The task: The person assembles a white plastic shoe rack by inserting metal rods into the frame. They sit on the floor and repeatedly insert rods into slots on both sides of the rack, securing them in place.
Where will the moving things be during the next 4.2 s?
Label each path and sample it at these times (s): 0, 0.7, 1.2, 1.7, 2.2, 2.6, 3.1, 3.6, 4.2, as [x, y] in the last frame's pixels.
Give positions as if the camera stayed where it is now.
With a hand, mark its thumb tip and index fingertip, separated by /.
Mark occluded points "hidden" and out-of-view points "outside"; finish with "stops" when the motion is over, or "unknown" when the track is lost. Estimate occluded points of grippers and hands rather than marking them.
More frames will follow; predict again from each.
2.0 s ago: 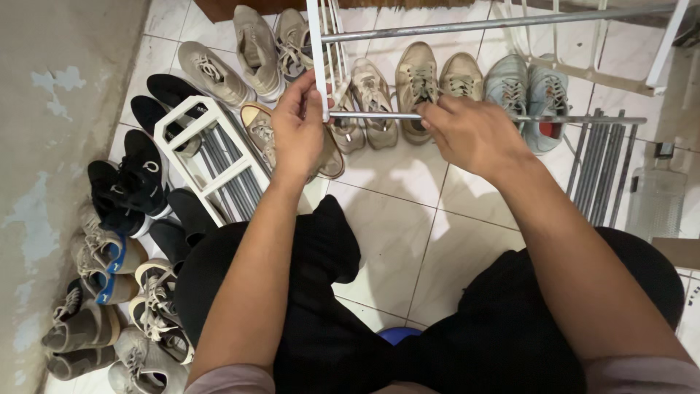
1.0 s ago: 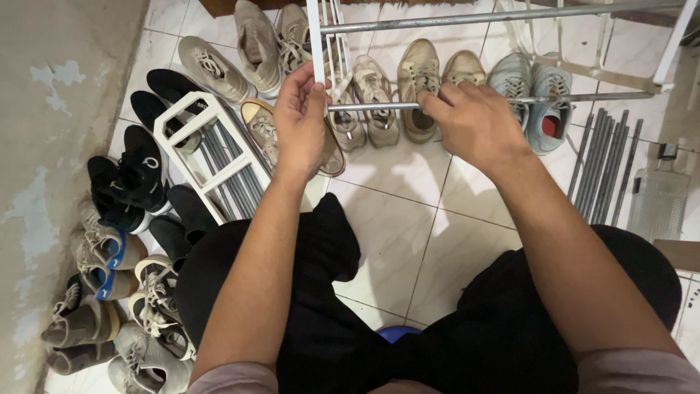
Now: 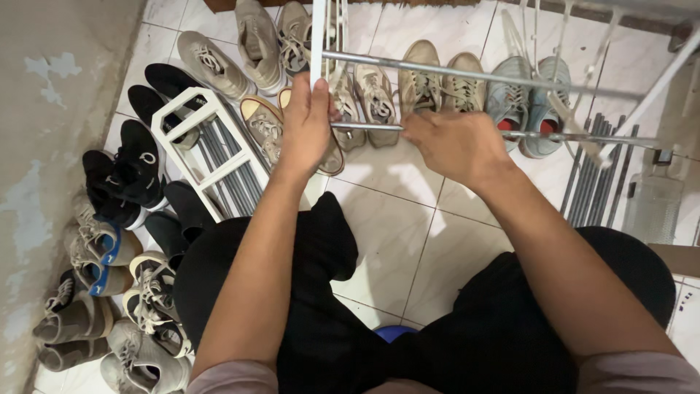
white plastic shoe rack frame with metal rods: [487, 71] [489, 77] [515, 68] [519, 86] [519, 43] [519, 58] [512, 45] [511, 41] [510, 68]
gray metal rod: [492, 134] [468, 157] [496, 149] [499, 166] [524, 125] [513, 144] [512, 134] [521, 130] [503, 150]
left hand: [322, 84]/[328, 87] [315, 78]/[331, 82] [350, 86]/[363, 89] [351, 85]/[370, 87] [346, 101]/[368, 105] [346, 103]/[373, 94] [339, 90]/[372, 94] [346, 92]/[370, 90] [341, 94]/[364, 94]
right hand: [410, 130]/[413, 129] [402, 145]/[409, 154] [386, 140]/[402, 136] [380, 146]/[391, 154] [390, 123]/[400, 114] [389, 124]/[402, 133] [379, 126]/[401, 105] [392, 122]/[418, 121] [384, 121]/[404, 135]

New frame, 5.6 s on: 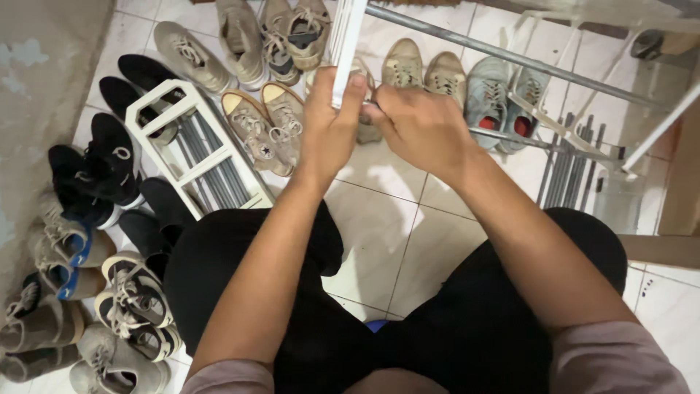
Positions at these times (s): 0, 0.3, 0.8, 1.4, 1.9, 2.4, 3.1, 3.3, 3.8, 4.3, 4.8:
white plastic shoe rack frame with metal rods: [514, 60] [496, 42] [484, 29] [470, 18] [466, 29] [458, 37] [450, 42] [448, 44] [443, 44] [438, 44] [433, 47]
gray metal rod: [487, 132] [475, 110] [469, 98] [445, 88] [439, 103] [436, 104] [433, 107] [432, 108] [426, 107] [419, 103] [415, 106]
left hand: [356, 80]/[357, 86] [337, 69]/[333, 75] [321, 51]/[322, 59] [451, 121]/[466, 84] [563, 146]/[601, 126] [578, 138]/[585, 127] [608, 140]/[599, 127] [604, 142]/[596, 130] [605, 140]/[591, 130] [616, 146]/[588, 128] [589, 146]/[607, 133]
right hand: [365, 110]/[384, 111] [467, 105]/[494, 72] [623, 157]/[654, 121] [642, 132]/[652, 120] [655, 142]/[661, 127] [649, 150]/[660, 140] [637, 149]/[649, 142] [635, 151]/[650, 140] [635, 149]/[650, 140] stops

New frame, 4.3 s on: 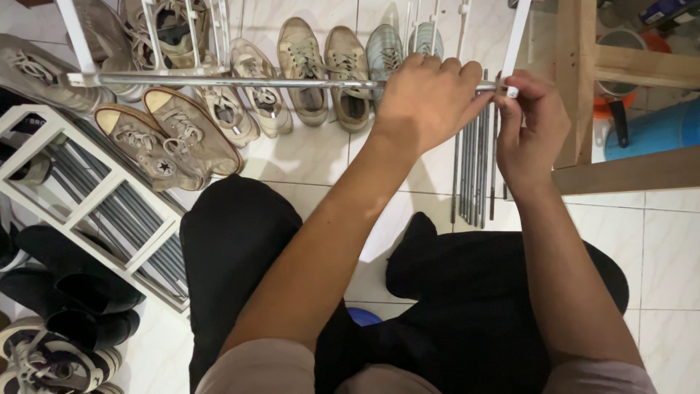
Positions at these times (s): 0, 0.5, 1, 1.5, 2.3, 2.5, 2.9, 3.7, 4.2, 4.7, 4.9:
white plastic shoe rack frame with metal rods: [293, 13] [290, 17] [289, 21] [292, 23] [294, 28] [295, 30] [289, 29] [283, 42] [285, 35] [274, 49] [274, 49]
gray metal rod: [293, 83] [291, 88] [292, 96] [297, 98] [298, 96] [298, 97] [296, 102] [289, 122] [285, 115] [279, 129] [278, 129]
left hand: [485, 95]/[460, 81] [464, 99]/[477, 83] [468, 102]/[472, 86] [432, 105]/[409, 92] [438, 102]/[415, 86] [439, 102]/[415, 87] [438, 107]/[415, 96] [445, 127]/[427, 117] [444, 126]/[422, 123] [442, 135]/[427, 132] [444, 136]/[426, 133]
right hand: [502, 95]/[511, 88] [501, 90]/[510, 87] [494, 97]/[509, 87] [492, 101]/[500, 93] [496, 99]/[505, 93] [495, 100]/[506, 94] [492, 104]/[502, 98] [464, 140]/[470, 115] [442, 151]/[478, 133] [451, 141]/[472, 141] [459, 144]/[469, 137]

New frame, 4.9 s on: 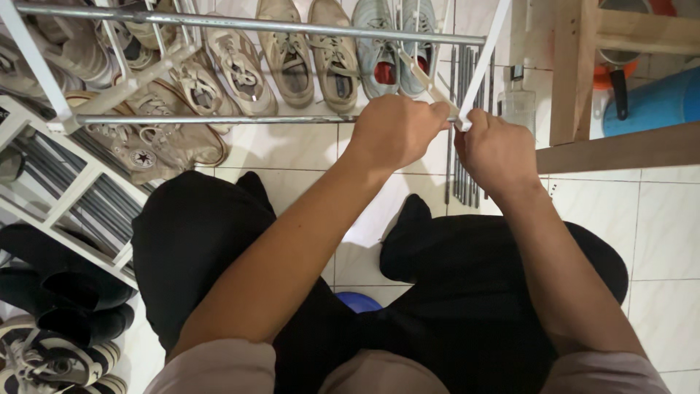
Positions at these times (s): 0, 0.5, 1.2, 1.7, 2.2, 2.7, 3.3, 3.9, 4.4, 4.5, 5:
white plastic shoe rack frame with metal rods: [260, 28] [264, 37] [275, 66] [274, 70] [261, 74] [271, 55] [294, 72] [323, 138] [337, 136] [343, 135] [356, 123]
gray metal rod: [268, 119] [270, 123] [284, 136] [282, 138] [272, 143] [277, 130] [296, 139] [365, 168] [363, 154] [362, 145] [358, 101]
left hand: [447, 125]/[428, 122] [443, 135]/[421, 128] [428, 145]/[411, 137] [428, 145]/[409, 142] [417, 147]/[415, 145] [429, 144]/[412, 138] [397, 128]/[406, 108] [189, 134]/[133, 133] [176, 126]/[175, 132] [164, 104]/[174, 119] [177, 80]/[202, 101]
right hand: [461, 132]/[472, 125] [458, 138]/[470, 136] [461, 119]/[455, 138] [454, 157]/[457, 146] [443, 158]/[453, 144] [459, 129]/[444, 103] [438, 114]/[430, 123] [449, 120]/[443, 114] [456, 111]/[453, 111] [468, 109]/[468, 98] [493, 95]/[485, 98]

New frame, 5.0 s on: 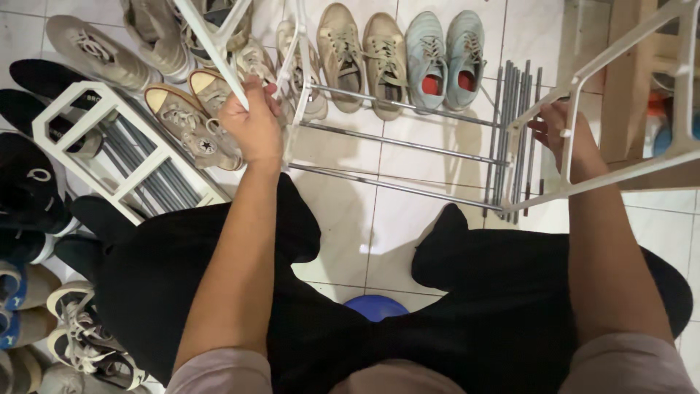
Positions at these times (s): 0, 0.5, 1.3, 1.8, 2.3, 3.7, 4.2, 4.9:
white plastic shoe rack frame with metal rods: [405, 126] [395, 122] [412, 146] [413, 149] [397, 154] [380, 172] stops
gray metal rod: [407, 106] [377, 110] [402, 133] [402, 133] [393, 132] [385, 140] stops
left hand: [252, 79]/[270, 98] [300, 116]/[302, 117] [325, 198]/[315, 198] [317, 187]/[302, 181] [394, 193]/[382, 185] [435, 143]/[429, 142] stops
right hand: [544, 106]/[536, 109] [606, 105]/[545, 117] [615, 147]/[568, 151] [576, 165]/[557, 165] [446, 216]/[450, 215] [465, 145]/[468, 134] [460, 139]/[466, 132] [458, 137]/[464, 134]

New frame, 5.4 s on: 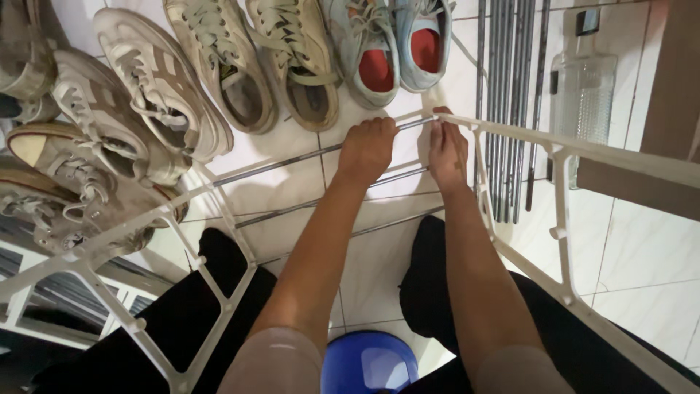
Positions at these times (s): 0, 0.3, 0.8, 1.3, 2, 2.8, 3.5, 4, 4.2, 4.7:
white plastic shoe rack frame with metal rods: [331, 199] [331, 199] [325, 197] [319, 197] [325, 187] [340, 183] [336, 172] [292, 174] stops
gray metal rod: [323, 151] [324, 153] [316, 148] [298, 145] [309, 139] [317, 159] stops
left hand: [397, 133]/[389, 132] [410, 137]/[393, 131] [409, 119]/[389, 126] [407, 119]/[389, 125] [399, 128]/[391, 121] [341, 178]/[335, 144] [360, 235]/[363, 227] [395, 260]/[391, 253] [404, 248]/[401, 241] [413, 230]/[410, 221]
right hand: [439, 124]/[439, 109] [437, 124]/[441, 113] [429, 115]/[431, 100] [422, 124]/[429, 103] [424, 135]/[436, 119] [427, 144]/[463, 123] [389, 241]/[391, 229] [456, 242]/[456, 237] [447, 225]/[451, 218] [442, 209]/[446, 205]

